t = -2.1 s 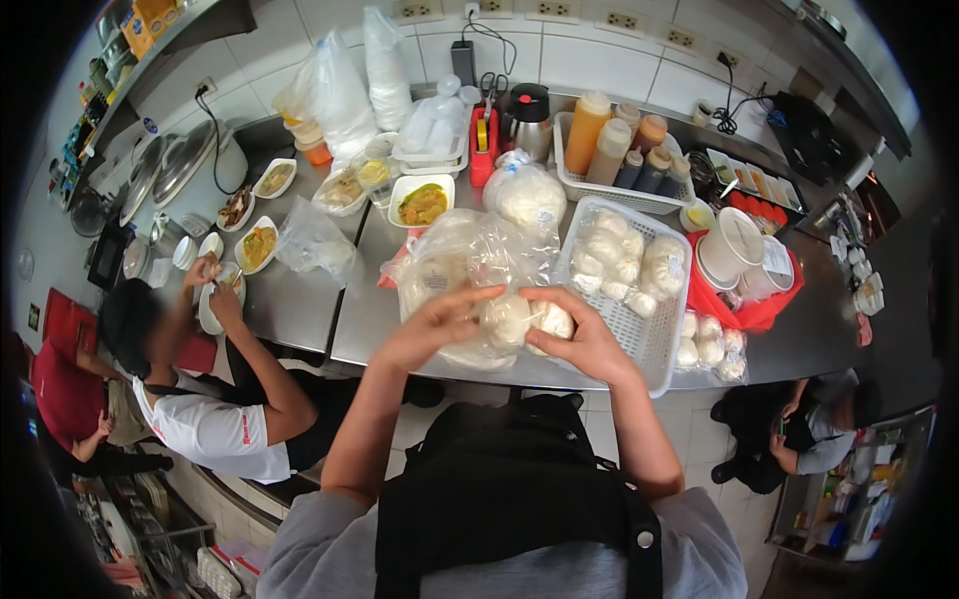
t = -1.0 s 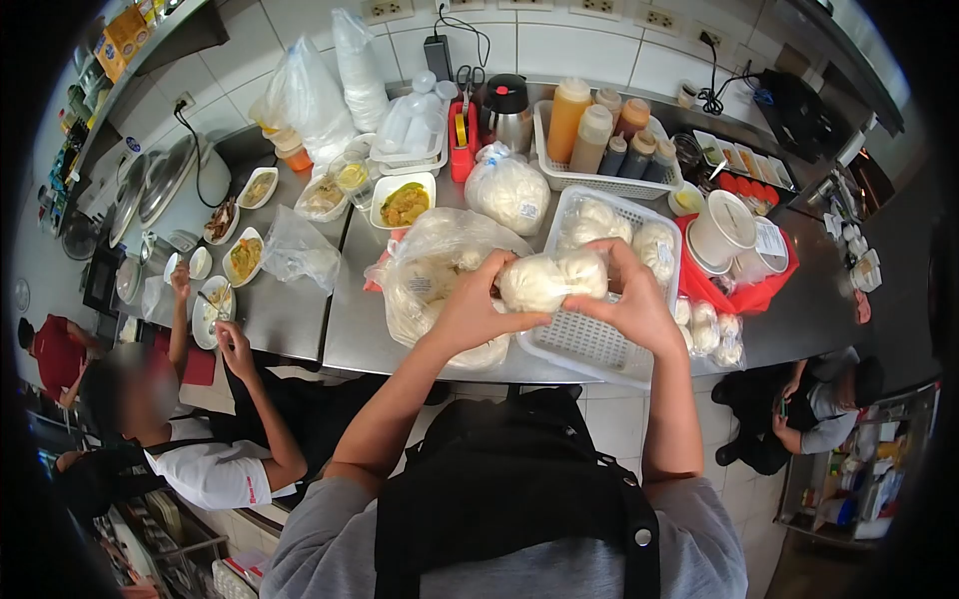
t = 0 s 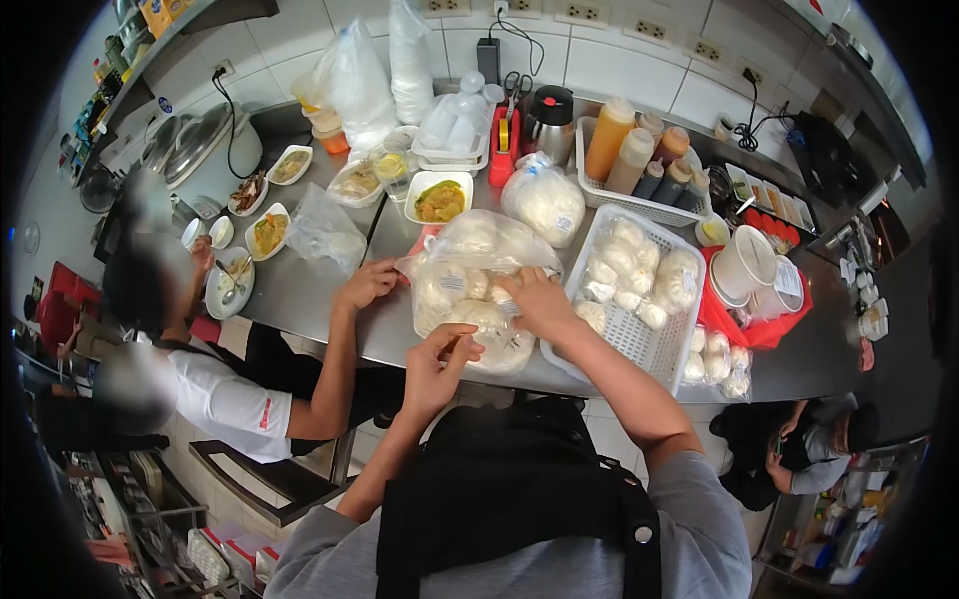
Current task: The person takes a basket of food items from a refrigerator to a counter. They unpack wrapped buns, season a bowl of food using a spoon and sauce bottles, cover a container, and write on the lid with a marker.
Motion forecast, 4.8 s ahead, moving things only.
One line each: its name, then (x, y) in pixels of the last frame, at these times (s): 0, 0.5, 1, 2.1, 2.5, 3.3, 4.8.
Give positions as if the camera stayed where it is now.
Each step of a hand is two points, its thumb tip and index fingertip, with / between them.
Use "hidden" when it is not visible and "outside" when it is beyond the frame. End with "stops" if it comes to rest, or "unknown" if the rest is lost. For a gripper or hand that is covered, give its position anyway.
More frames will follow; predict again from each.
plastic-wrapped pair of white buns: (506, 286) (507, 298) (503, 318) (492, 333) (495, 338) (520, 334) (526, 337)
left hand: (466, 337)/(471, 331) (491, 332)/(485, 302) (508, 338)/(483, 296) (457, 302)/(510, 303) (466, 301)/(515, 305) (490, 298)/(527, 296) (486, 293)/(514, 291)
right hand: (519, 318)/(505, 279) (538, 274)/(499, 275) (515, 315)/(524, 291) (580, 332)/(564, 325) (579, 357)/(558, 341) (534, 360)/(525, 342) (564, 318)/(569, 338)

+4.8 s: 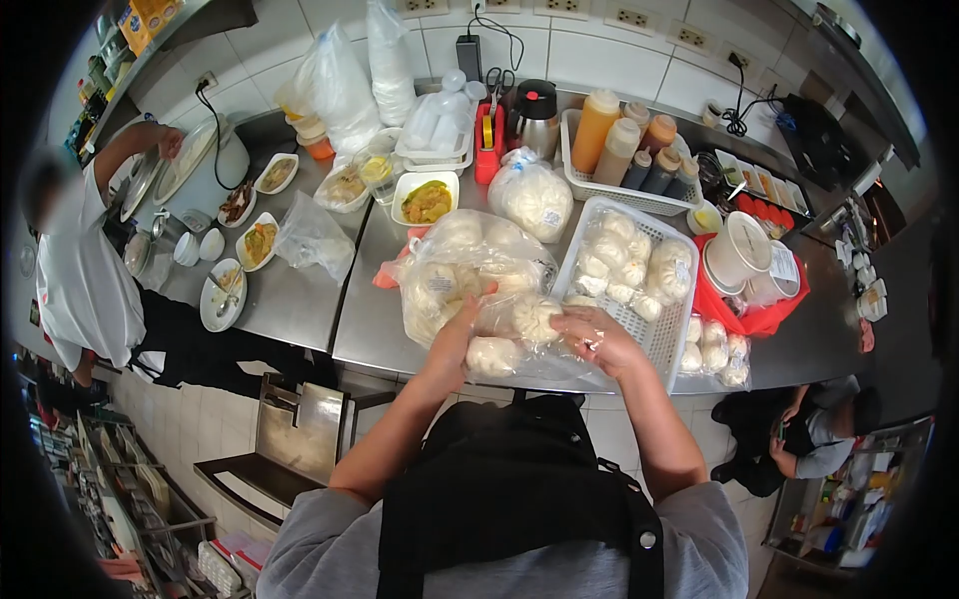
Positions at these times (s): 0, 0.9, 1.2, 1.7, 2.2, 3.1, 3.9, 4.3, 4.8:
plastic-wrapped pair of white buns: (514, 337) (512, 329) (509, 339) (489, 318) (512, 303) (514, 328) (539, 348) (560, 339) (604, 294)
left hand: (473, 294)/(502, 290) (471, 292)/(507, 295) (477, 285)/(523, 294) (486, 284)/(496, 266) (459, 276)/(473, 255) (499, 297)/(509, 291) (428, 238)/(427, 227) (505, 238)/(503, 217) (586, 323)/(601, 251)
right hand: (552, 315)/(559, 336) (554, 315)/(544, 326) (543, 322)/(543, 333) (560, 268)/(556, 267) (523, 296)/(521, 286) (519, 292)/(529, 289) (546, 358)/(544, 332) (567, 356)/(571, 324) (607, 329)/(637, 275)

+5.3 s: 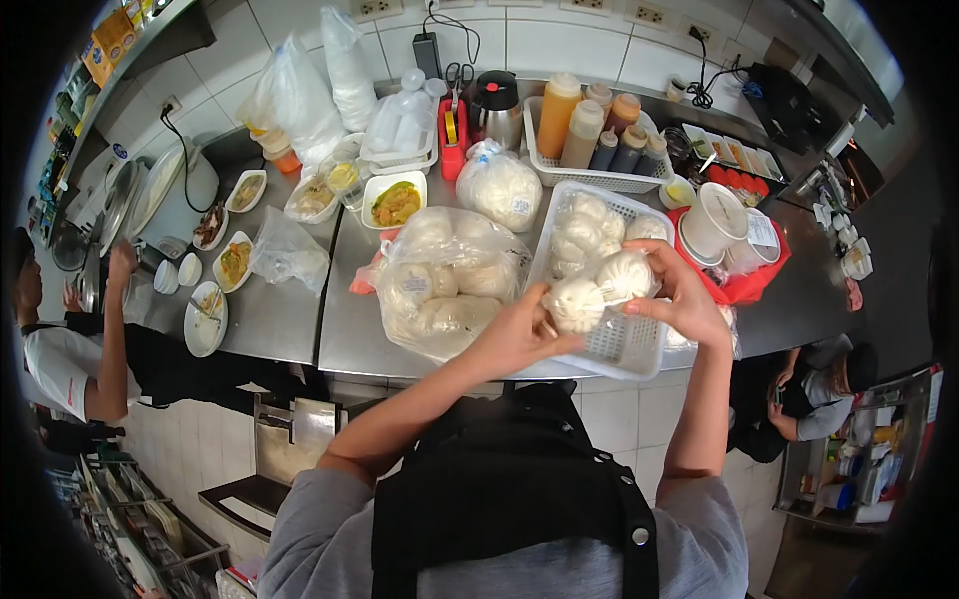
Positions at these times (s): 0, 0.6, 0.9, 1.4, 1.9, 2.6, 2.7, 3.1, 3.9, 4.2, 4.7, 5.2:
plastic-wrapped pair of white buns: (599, 291) (590, 323) (594, 322) stops
white paper bowl of food: hidden hidden hidden hidden hidden hidden hidden hidden outside (674, 575) (773, 357) (802, 299)
left hand: (574, 339)/(556, 293) (459, 368)/(463, 359) (452, 415)/(454, 403) (484, 545)/(474, 540) outside outside outside outside outside (626, 574)/(622, 546) (729, 365)/(719, 351) (791, 301)/(782, 305)
right hand: (628, 307)/(632, 248) (599, 309)/(592, 277) (530, 340)/(512, 314) (526, 498)/(497, 494) outside outside outside outside outside (681, 544)/(693, 534) (785, 343)/(783, 351) (798, 207)/(797, 210)

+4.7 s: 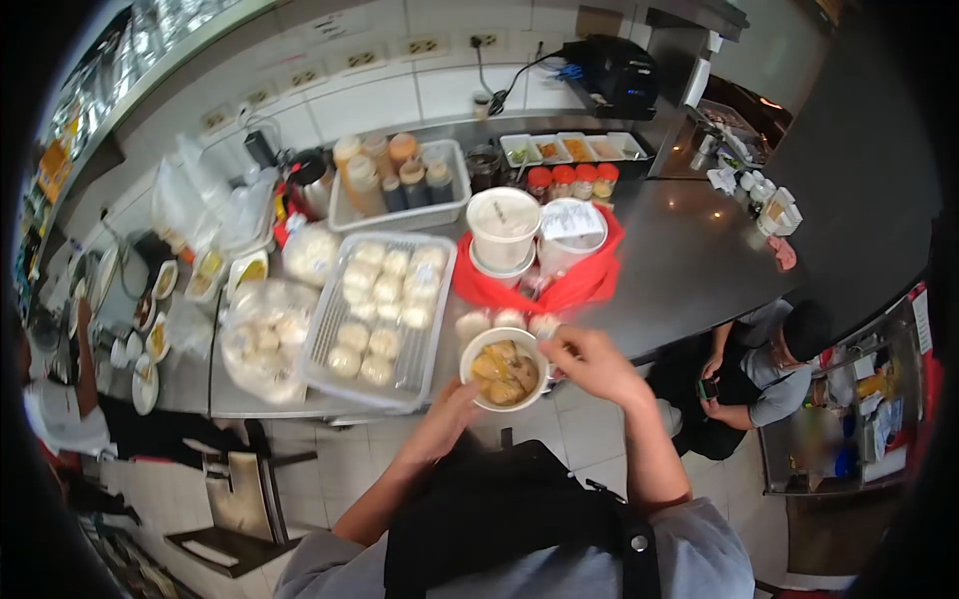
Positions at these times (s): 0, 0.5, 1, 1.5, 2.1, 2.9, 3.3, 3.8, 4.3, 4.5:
white paper bowl of food: (503, 370) (656, 281) (652, 211) (652, 189) (508, 127) (498, 134) (496, 139) (496, 141) (492, 137) (498, 132)
metal spoon: hidden hidden hidden hidden (526, 171) (533, 169) (533, 167) (534, 166) (537, 136) (526, 112)
left hand: (475, 385)/(486, 369) (644, 288)/(641, 295) (649, 225)/(641, 232) (638, 209)/(627, 230) (482, 137)/(481, 157) (476, 144)/(474, 162) (476, 149)/(473, 168) (473, 155)/(472, 167) (468, 154)/(470, 167) (472, 152)/(477, 163)
right hand: (549, 349)/(560, 358) (610, 177)/(614, 181) (525, 165)/(525, 160) (517, 155)/(516, 158) (534, 155)/(530, 163) (544, 156)/(541, 162) (543, 156)/(540, 161) (548, 157)/(542, 160) (565, 129)/(557, 131) (557, 100)/(547, 102)

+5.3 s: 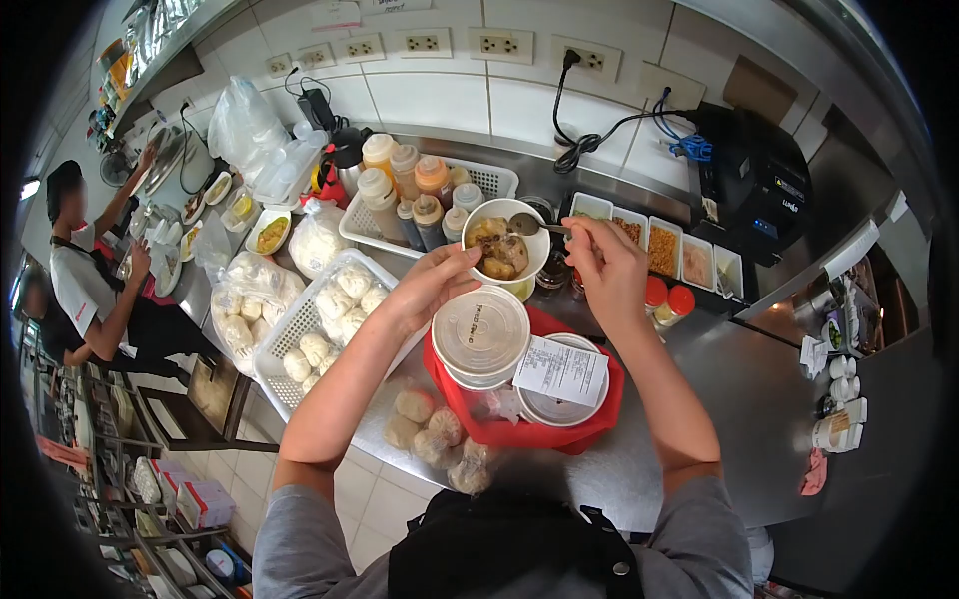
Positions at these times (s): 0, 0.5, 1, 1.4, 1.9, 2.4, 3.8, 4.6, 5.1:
white paper bowl of food: (505, 243) (462, 234) (402, 261) (409, 259) (425, 251) (441, 244) (433, 252) (425, 255) (432, 259)
metal spoon: (545, 226) (592, 224) (566, 257) (580, 207) (551, 206) (508, 177) (546, 208) (555, 203) (467, 202)
left hand: (474, 248)/(481, 251) (431, 245)/(443, 252) (376, 279)/(393, 282) (380, 276)/(396, 280) (396, 267)/(412, 273) (413, 261)/(431, 265) (407, 271)/(425, 274) (399, 273)/(415, 277) (406, 278)/(420, 282)
right hand: (574, 235)/(569, 223) (631, 231)/(621, 223) (581, 250)/(580, 247) (614, 199)/(606, 202) (577, 193)/(571, 197) (564, 165)/(548, 164) (562, 197)/(559, 198) (596, 200)/(585, 202) (515, 179)/(503, 181)

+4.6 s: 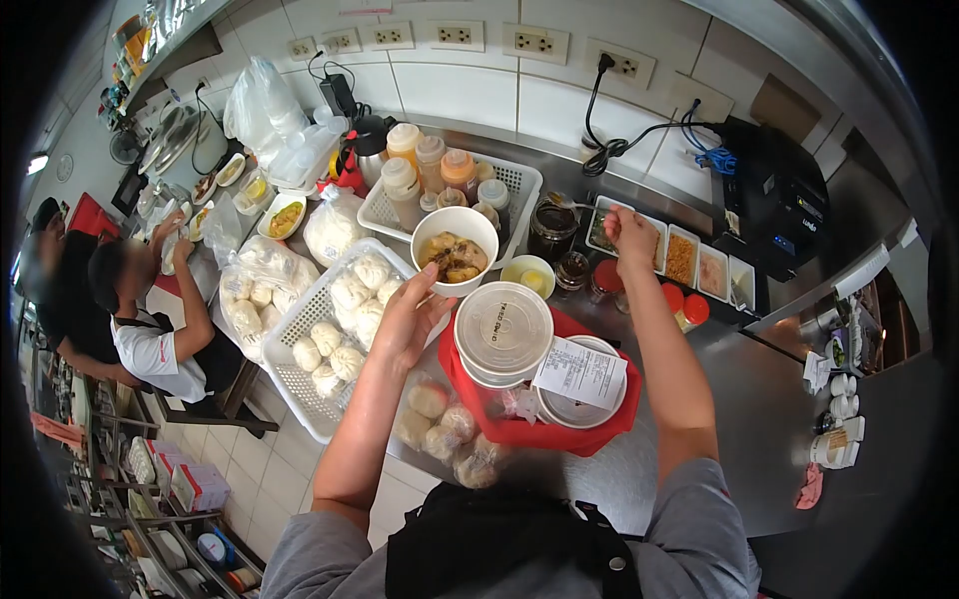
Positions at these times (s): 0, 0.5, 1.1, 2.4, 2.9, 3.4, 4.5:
white paper bowl of food: (454, 250) (462, 255) (461, 250) (388, 273) (398, 262) (408, 265) (384, 248)
metal spoon: (581, 205) (506, 200) (500, 243) hidden hidden hidden hidden
dark sauce squeeze bottle: hidden hidden hidden (489, 232) (480, 183) (523, 236) (477, 220)
left hand: (427, 267)/(441, 272) (436, 272)/(447, 277) (432, 272)/(442, 274) (367, 297)/(380, 297) (376, 287)/(385, 290) (386, 291)/(394, 292) (365, 280)/(376, 275)
right hand: (622, 205)/(611, 206) (557, 180)/(543, 181) (544, 246)/(538, 230) (474, 236)/(501, 210) (472, 209)/(471, 139) (492, 260)/(444, 229) (461, 233)/(482, 193)

